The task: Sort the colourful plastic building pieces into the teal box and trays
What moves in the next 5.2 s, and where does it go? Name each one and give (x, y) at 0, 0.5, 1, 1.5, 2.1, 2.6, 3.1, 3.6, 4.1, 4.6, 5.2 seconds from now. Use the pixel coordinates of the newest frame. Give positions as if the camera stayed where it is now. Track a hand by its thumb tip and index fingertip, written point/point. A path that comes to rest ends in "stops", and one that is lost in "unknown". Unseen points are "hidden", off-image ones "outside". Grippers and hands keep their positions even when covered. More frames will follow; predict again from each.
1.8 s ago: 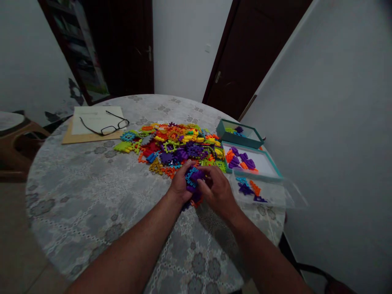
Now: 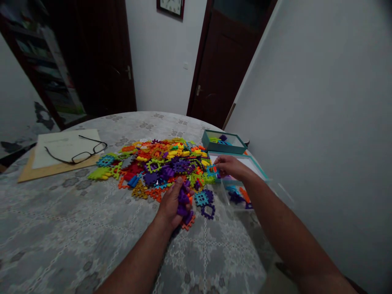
purple gear piece: hidden hidden (196, 183) (206, 184) (223, 138) stops
left hand: (181, 178)/(184, 186) (179, 177)/(185, 187) (180, 179)/(188, 186) (177, 180)/(185, 186) (186, 188)/(186, 184) (184, 181)/(188, 186) (184, 183)/(190, 188) (180, 182)/(187, 186) (180, 184)/(189, 185) (186, 184)/(190, 187) (194, 190)/(193, 186)
right hand: (214, 167)/(216, 164) (199, 170)/(198, 168) (197, 180)/(196, 175) (205, 180)/(202, 179) (214, 144)/(215, 142) (187, 201)/(182, 190) (191, 180)/(194, 185) (225, 161)/(227, 163) (190, 207)/(181, 203) (223, 170)/(222, 168) (203, 197)/(198, 187)

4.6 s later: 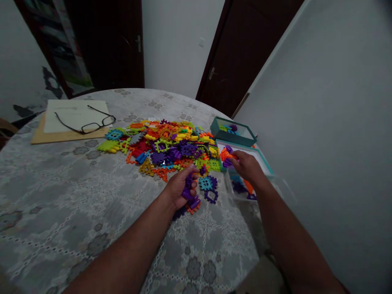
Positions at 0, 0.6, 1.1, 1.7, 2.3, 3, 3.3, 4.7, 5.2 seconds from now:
handful of mostly purple tube pieces: (189, 188) (195, 187) (199, 192) (189, 184) (184, 180) (192, 179) (196, 177) hidden hidden
left hand: (194, 167)/(197, 171) (202, 174)/(200, 170) (210, 177)/(207, 177) (187, 158)/(192, 168) (175, 157)/(186, 166) (193, 168)/(193, 170) (197, 175)/(195, 168) (183, 166)/(181, 167) unknown
right hand: (231, 159)/(230, 156) (211, 182)/(206, 172) (207, 187)/(202, 178) (237, 155)/(237, 152) (190, 190)/(187, 186) (230, 154)/(230, 154) unknown

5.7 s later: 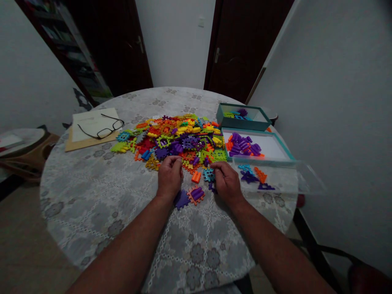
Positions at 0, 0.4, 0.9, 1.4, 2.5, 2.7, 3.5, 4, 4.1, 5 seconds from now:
light blue four-pane window piece: (209, 175) (208, 175) (202, 191) (195, 211) stops
salmon square piece: (196, 195) (198, 199) hidden hidden (166, 215) stops
purple triple tube piece: (197, 194) (198, 195) (183, 189) (166, 184) (169, 214) stops
orange double tube piece: (196, 176) (196, 176) (186, 177) (165, 173) (180, 209) stops
purple solid square plate: (181, 199) (181, 203) hidden hidden (157, 203) (157, 203) (157, 203) hidden hidden hidden
handful of mixed green, purple and orange pieces: hidden hidden hidden hidden (177, 148) (180, 150) (183, 152) (187, 156) (188, 157) (184, 151)
left hand: (181, 160)/(181, 161) (206, 212)/(203, 181) (186, 192)/(183, 174) (175, 185)/(163, 163) (171, 154)/(163, 148) (172, 153)/(168, 148) (189, 152)/(184, 143) (197, 163)/(189, 143) (196, 166)/(189, 144) (193, 155)/(185, 139)
right hand: (218, 170)/(211, 168) (212, 174)/(207, 166) (192, 181)/(188, 174) (204, 156)/(204, 148) (186, 157)/(189, 150) (186, 158)/(188, 151) (183, 158)/(184, 151) (186, 162)/(187, 150) (187, 161)/(187, 150) (185, 157)/(184, 146)

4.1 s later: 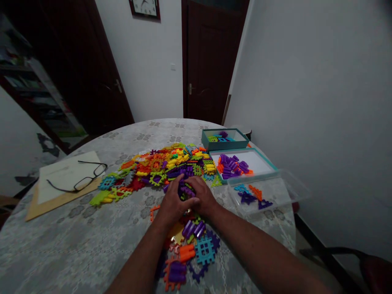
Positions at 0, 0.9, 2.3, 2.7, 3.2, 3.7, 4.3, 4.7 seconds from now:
handful of mixed green, purple and orange pieces: (186, 190) (181, 185) (189, 204) (193, 196) (191, 196) (184, 196) stops
orange triple tube piece: hidden hidden hidden (189, 186) (185, 185) (174, 181) stops
orange double tube piece: hidden hidden hidden (196, 206) (193, 203) (186, 198) stops
left hand: (196, 198)/(184, 175) (192, 188)/(179, 172) (192, 186)/(189, 176) (193, 188)/(188, 177) (189, 187)/(183, 174) (177, 184)/(172, 171) stops
right hand: (185, 195)/(184, 183) (183, 192)/(180, 179) (183, 204)/(183, 178) (208, 174)/(203, 164) (208, 171)/(202, 169) (203, 187)/(197, 184) (202, 189)/(202, 190) (210, 177)/(213, 185)

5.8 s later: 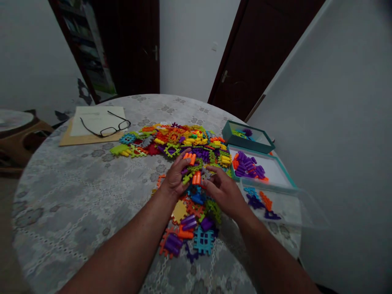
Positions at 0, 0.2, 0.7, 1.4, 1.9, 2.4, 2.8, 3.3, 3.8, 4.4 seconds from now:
orange double tube piece: (197, 178) (197, 178) (198, 180) (198, 179) (206, 177) (214, 174) (214, 175) (238, 172) (268, 196) (253, 194)
lime green triangular piece: hidden hidden hidden hidden (192, 174) (195, 178) stops
grey gear piece: (206, 172) (208, 172) (223, 169) hidden hidden hidden hidden hidden hidden hidden
right hand: (205, 182)/(205, 170) (212, 176)/(210, 169) (226, 169)/(223, 171) (206, 179)/(206, 167) (208, 183)/(202, 172) (215, 179)/(211, 172) (215, 180)/(211, 173) (238, 175)/(234, 175) (267, 197)/(263, 199) (254, 197)/(250, 196)

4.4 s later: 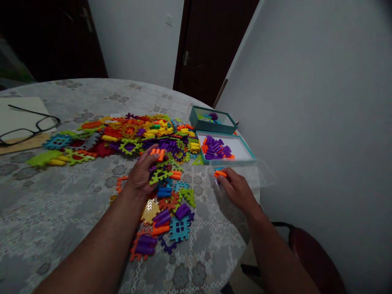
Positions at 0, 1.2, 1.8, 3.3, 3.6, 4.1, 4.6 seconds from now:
orange triple tube piece: (157, 154) (160, 155) (160, 156) (173, 158) (204, 146) hidden hidden
lime green triangular piece: (160, 175) (158, 181) (223, 177) (231, 179) hidden hidden hidden
left hand: (162, 158)/(158, 145) (162, 158)/(159, 146) (162, 157)/(158, 146) (171, 162)/(167, 149) (168, 163)/(164, 149) (166, 164)/(163, 146) (168, 164)/(166, 148)
right hand: (222, 177)/(218, 176) (170, 176)/(171, 179) (232, 176)/(232, 176) (176, 163)/(173, 156) (206, 148)/(202, 145) (193, 158)/(191, 153) (186, 158)/(184, 156)

